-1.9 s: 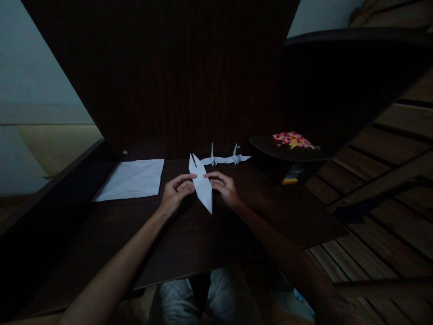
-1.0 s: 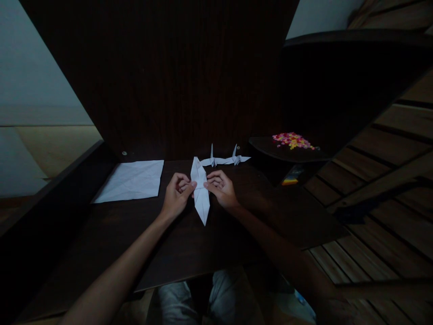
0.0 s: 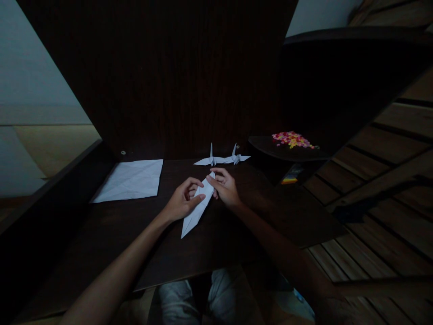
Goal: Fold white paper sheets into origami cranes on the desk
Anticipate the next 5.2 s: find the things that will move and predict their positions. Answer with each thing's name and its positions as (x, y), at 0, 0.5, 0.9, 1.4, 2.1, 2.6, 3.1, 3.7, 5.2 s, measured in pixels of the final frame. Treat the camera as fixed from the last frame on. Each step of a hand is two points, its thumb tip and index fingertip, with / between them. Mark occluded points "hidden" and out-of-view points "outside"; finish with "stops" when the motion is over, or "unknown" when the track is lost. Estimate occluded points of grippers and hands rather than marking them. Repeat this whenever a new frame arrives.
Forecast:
partly folded white paper crane: (199, 204) (201, 187) (200, 184) (199, 192) (197, 193) (195, 190) (198, 193) (199, 198) (198, 208)
left hand: (206, 198)/(202, 187) (199, 189)/(201, 179) (195, 184)/(197, 174) (197, 183)/(195, 174) (195, 181)/(200, 184) (193, 180)/(198, 177) (201, 185)/(201, 178) (202, 187)/(197, 172) (207, 196)/(207, 181)
right hand: (207, 177)/(210, 173) (209, 176)/(212, 176) (207, 177)/(208, 171) (202, 182)/(204, 189) (202, 187)/(194, 183) (201, 185)/(203, 173) (203, 183)/(207, 175) (203, 182)/(206, 176) (207, 177)/(210, 182)

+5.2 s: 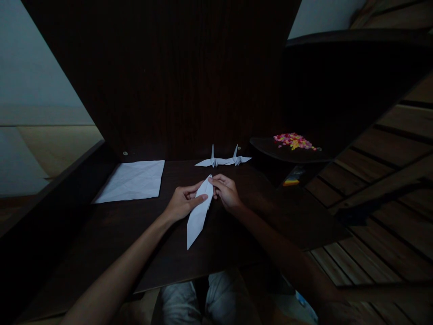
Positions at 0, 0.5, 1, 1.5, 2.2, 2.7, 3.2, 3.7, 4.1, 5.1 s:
partly folded white paper crane: (200, 209) (199, 210) (200, 208) (200, 208) (200, 208) (198, 200) (200, 189) (203, 192) (198, 179) (200, 183)
left hand: (209, 198)/(209, 182) (208, 198)/(208, 182) (209, 197)/(208, 181) (209, 197)/(207, 182) (208, 195)/(204, 179) (198, 185)/(192, 185) (196, 188)/(199, 183) (201, 199)/(201, 179) (202, 194)/(201, 179) (202, 187)/(201, 188)
right hand: (208, 179)/(211, 183) (209, 178)/(212, 182) (208, 179)/(214, 179) (210, 179)/(212, 178) (211, 179)/(216, 174) (201, 191)/(199, 188) (207, 188)/(203, 187) (208, 190)/(205, 183) (206, 192)/(204, 183) (204, 187)/(208, 180)

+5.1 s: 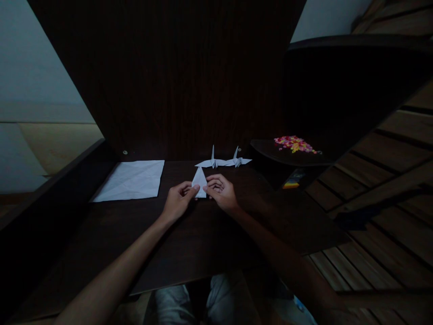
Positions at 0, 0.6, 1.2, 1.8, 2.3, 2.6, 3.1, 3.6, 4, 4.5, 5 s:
left hand: (201, 188)/(200, 189) (199, 189)/(200, 194) (199, 189)/(200, 194) (197, 185)/(196, 187) (203, 193)/(199, 192) (201, 191)/(196, 180) (198, 188)/(199, 184) (198, 188)/(200, 185) (195, 188)/(192, 174) (201, 189)/(196, 186) (203, 191)/(200, 190)
right hand: (203, 188)/(207, 181) (205, 186)/(205, 186) (206, 187)/(206, 187) (199, 193)/(203, 185) (201, 190)/(203, 192) (202, 187)/(202, 188) (204, 186)/(202, 184) (205, 186)/(204, 186) (203, 192)/(199, 191) (204, 187)/(207, 177) (203, 186)/(205, 192)

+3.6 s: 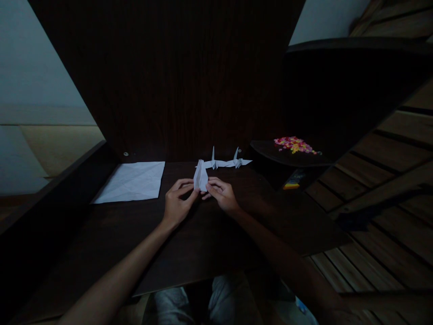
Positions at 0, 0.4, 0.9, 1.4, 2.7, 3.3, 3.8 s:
partly folded white paper crane: (201, 178) (197, 185) (202, 182) (201, 189) (204, 202) (200, 181) (199, 178)
left hand: (199, 189)/(201, 186) (196, 189)/(193, 175) (202, 191)/(197, 188) (204, 193)/(201, 192) (209, 204)/(206, 205) (201, 192)/(194, 174) (198, 189)/(197, 181)
right hand: (206, 188)/(205, 188) (203, 194)/(200, 192) (205, 188)/(208, 178) (204, 187)/(206, 193) (208, 183)/(209, 188) (204, 189)/(205, 177) (204, 190)/(203, 181)

